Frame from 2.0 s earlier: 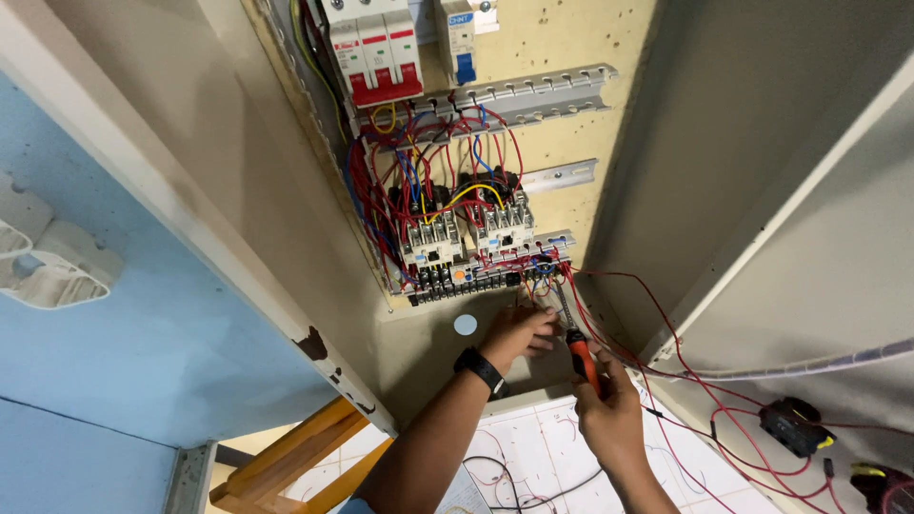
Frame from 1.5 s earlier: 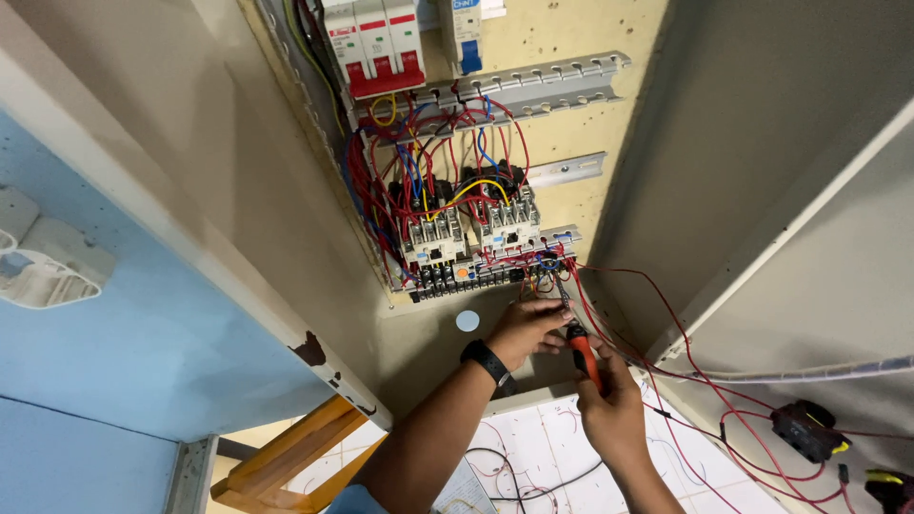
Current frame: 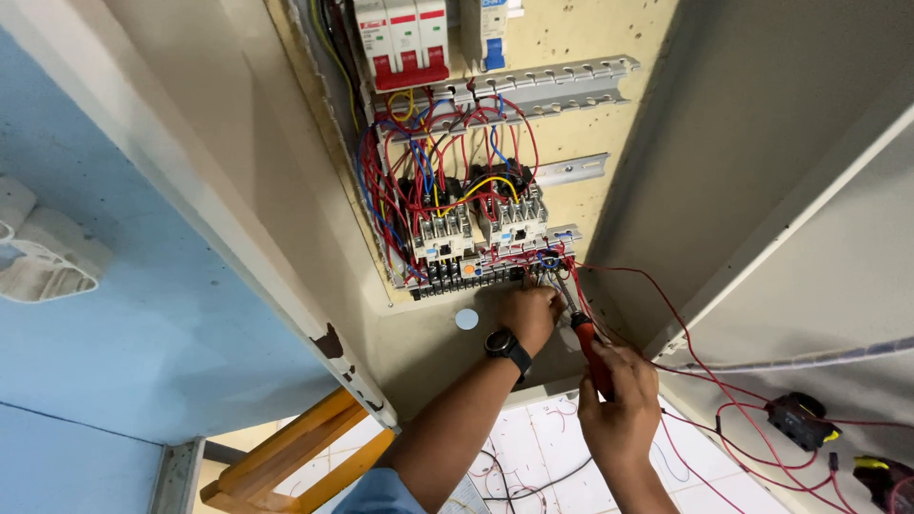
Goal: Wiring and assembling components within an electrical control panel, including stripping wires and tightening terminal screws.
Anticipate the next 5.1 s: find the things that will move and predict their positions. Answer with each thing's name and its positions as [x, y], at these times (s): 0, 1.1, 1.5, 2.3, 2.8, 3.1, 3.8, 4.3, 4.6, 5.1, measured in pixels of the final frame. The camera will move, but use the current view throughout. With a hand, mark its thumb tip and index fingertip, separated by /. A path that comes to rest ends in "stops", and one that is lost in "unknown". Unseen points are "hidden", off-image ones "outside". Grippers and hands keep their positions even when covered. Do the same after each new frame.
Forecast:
orange and black screwdriver: [584, 328] [600, 341] [594, 360] [608, 336] [602, 360] [603, 337] [604, 334] [602, 337] stops
left hand: [557, 301]/[552, 316] [554, 303]/[553, 298] [556, 293]/[552, 309] [561, 296]/[555, 311] [558, 298]/[560, 295] [563, 300]/[560, 299] [557, 288]/[553, 299] [557, 288]/[557, 282] stops
right hand: [597, 380]/[598, 344] [606, 373]/[609, 364] [603, 390]/[612, 383] [615, 368]/[615, 361] [614, 395]/[619, 395] [613, 368]/[613, 362] [615, 367]/[613, 360] [612, 370]/[614, 363] [609, 374]/[611, 378] [608, 367]/[609, 366]

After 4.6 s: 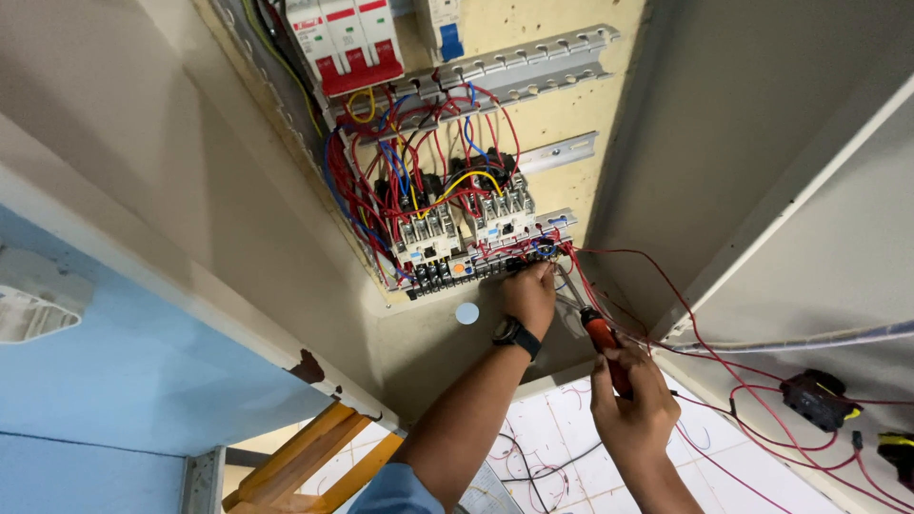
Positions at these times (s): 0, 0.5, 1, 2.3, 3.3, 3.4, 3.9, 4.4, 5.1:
orange and black screwdriver: [594, 324] [592, 319] [591, 318] [573, 319] [585, 316] [584, 321] stops
right hand: [609, 358]/[612, 362] [608, 351]/[608, 350] [606, 350]/[607, 348] [594, 340]/[587, 352] [613, 338]/[597, 347] [609, 342]/[586, 354] [591, 347]/[596, 353] [576, 356]/[587, 326] [585, 351]/[586, 325]

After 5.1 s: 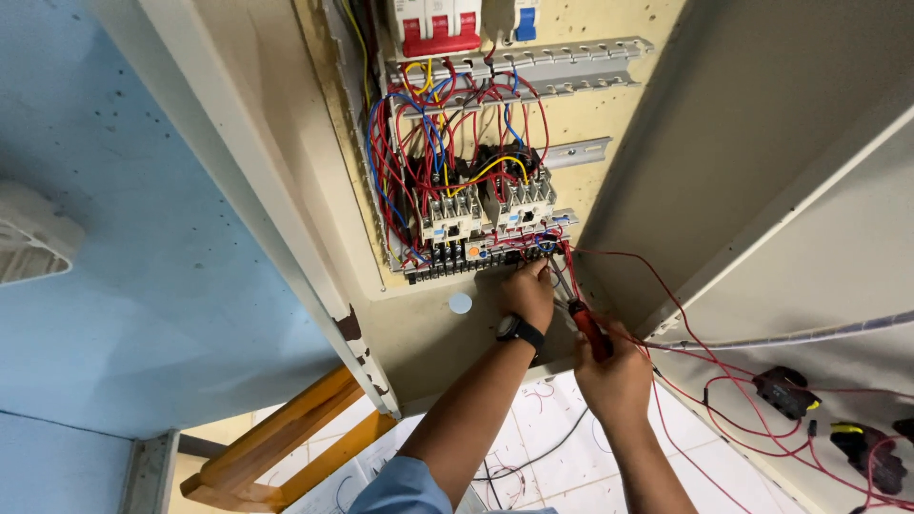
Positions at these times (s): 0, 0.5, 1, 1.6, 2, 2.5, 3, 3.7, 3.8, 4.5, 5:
orange and black screwdriver: [580, 313] [585, 313] [582, 335] [576, 325] [576, 321] [576, 318] stops
left hand: [544, 268]/[547, 258] [545, 270]/[547, 260] [548, 279]/[553, 284] [553, 276]/[554, 275] [556, 272]/[558, 271] [556, 271]/[556, 267] [558, 269]/[561, 282] [581, 294]/[585, 288] [574, 294]/[587, 286] [567, 276]/[579, 290] [562, 273]/[571, 279]
right hand: [585, 341]/[586, 317] [600, 321]/[589, 321] [595, 346]/[587, 342] [582, 341]/[580, 327] [583, 337]/[579, 324] [585, 334]/[579, 321] [592, 324]/[585, 324] [564, 338]/[568, 313] [584, 334]/[587, 323] [589, 356]/[606, 321] [583, 353]/[610, 324]

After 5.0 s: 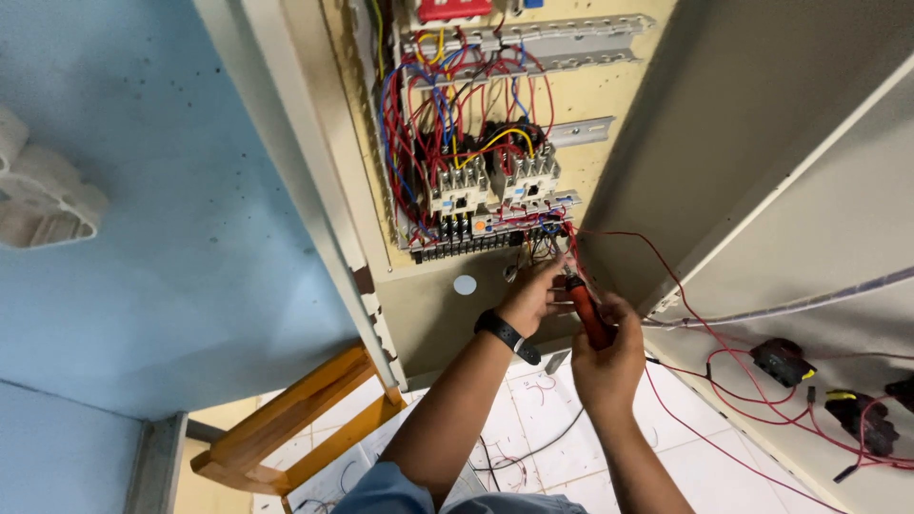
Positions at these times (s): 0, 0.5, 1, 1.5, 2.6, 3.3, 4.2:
left hand: [565, 253]/[574, 261] [568, 273]/[576, 262] [567, 271]/[574, 257] [567, 278]/[583, 261] [576, 271]/[578, 262] [571, 272]/[567, 252] [577, 278]/[573, 264]
right hand: [585, 329]/[611, 299] [586, 332]/[592, 310] [590, 308]/[589, 307] [606, 311]/[595, 312] [582, 331]/[606, 308] [578, 327]/[582, 310] [572, 323]/[558, 309]

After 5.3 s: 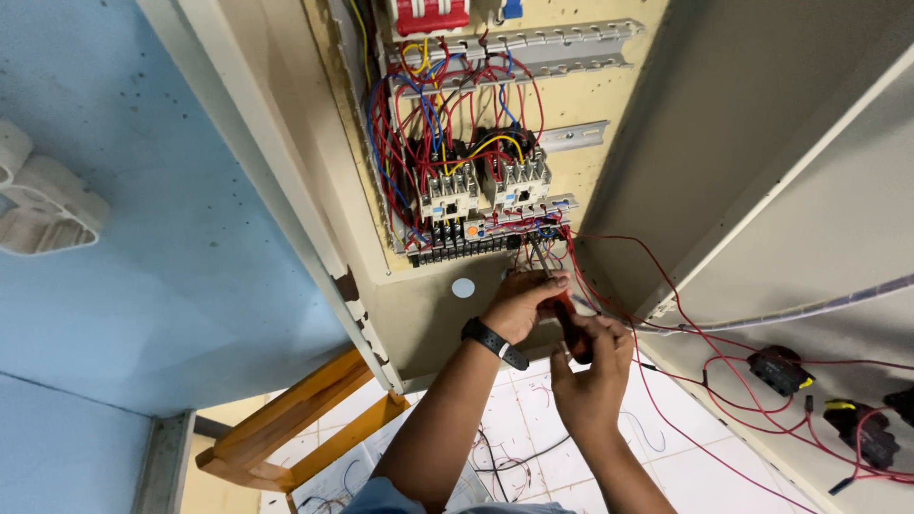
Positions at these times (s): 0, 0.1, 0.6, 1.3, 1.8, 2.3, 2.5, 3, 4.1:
orange and black screwdriver: [560, 298] [559, 300] [559, 305] [530, 316] [513, 310] [509, 307] [506, 305] [496, 314] [503, 356]
left hand: [564, 282]/[567, 273] [561, 283]/[572, 271] [564, 282]/[574, 273] [519, 275]/[537, 287] [494, 263]/[515, 278] [491, 262]/[513, 276] [490, 260]/[510, 273] [489, 288]/[504, 277] [504, 326]/[516, 322]
right hand: [566, 353]/[576, 318] [556, 339]/[583, 315] [554, 343]/[580, 316] [548, 358]/[551, 342] [528, 345]/[527, 325] [526, 344]/[525, 324] [540, 319]/[529, 321] [521, 341]/[516, 327] [495, 398]/[512, 365]

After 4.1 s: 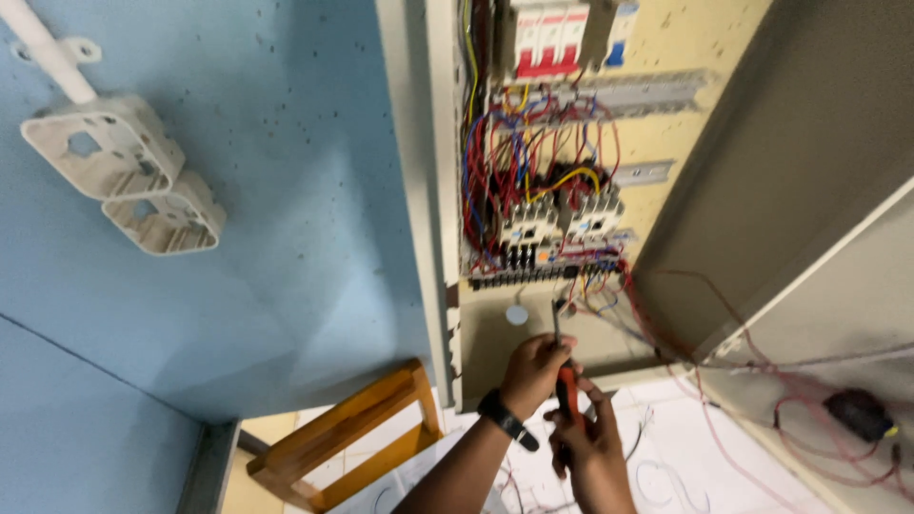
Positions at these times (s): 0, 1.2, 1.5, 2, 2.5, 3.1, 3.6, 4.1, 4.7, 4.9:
orange and black screwdriver: [566, 377] [615, 307] [617, 297] [647, 314] [652, 379] [672, 386] [657, 387] [689, 394] [678, 393] [676, 395]
long blue wire: hidden hidden hidden hidden [491, 285] [493, 276] [524, 281] [537, 275] [532, 285] [530, 283]
left hand: [567, 347]/[577, 345] [609, 271]/[619, 245] [608, 267]/[626, 278] [608, 301]/[617, 309] [545, 293]/[547, 286] [532, 274]/[527, 278] [568, 299]/[577, 323] [601, 288]/[592, 262] [601, 285]/[613, 286] [609, 291]/[614, 288]
right hand: [560, 418]/[575, 386] [623, 369]/[625, 344] [624, 359]/[635, 325] [667, 372]/[677, 337] [652, 435]/[648, 389] [645, 439]/[642, 390] [640, 441]/[638, 399] [670, 448]/[665, 403] [663, 446]/[657, 404] [665, 453]/[655, 409]

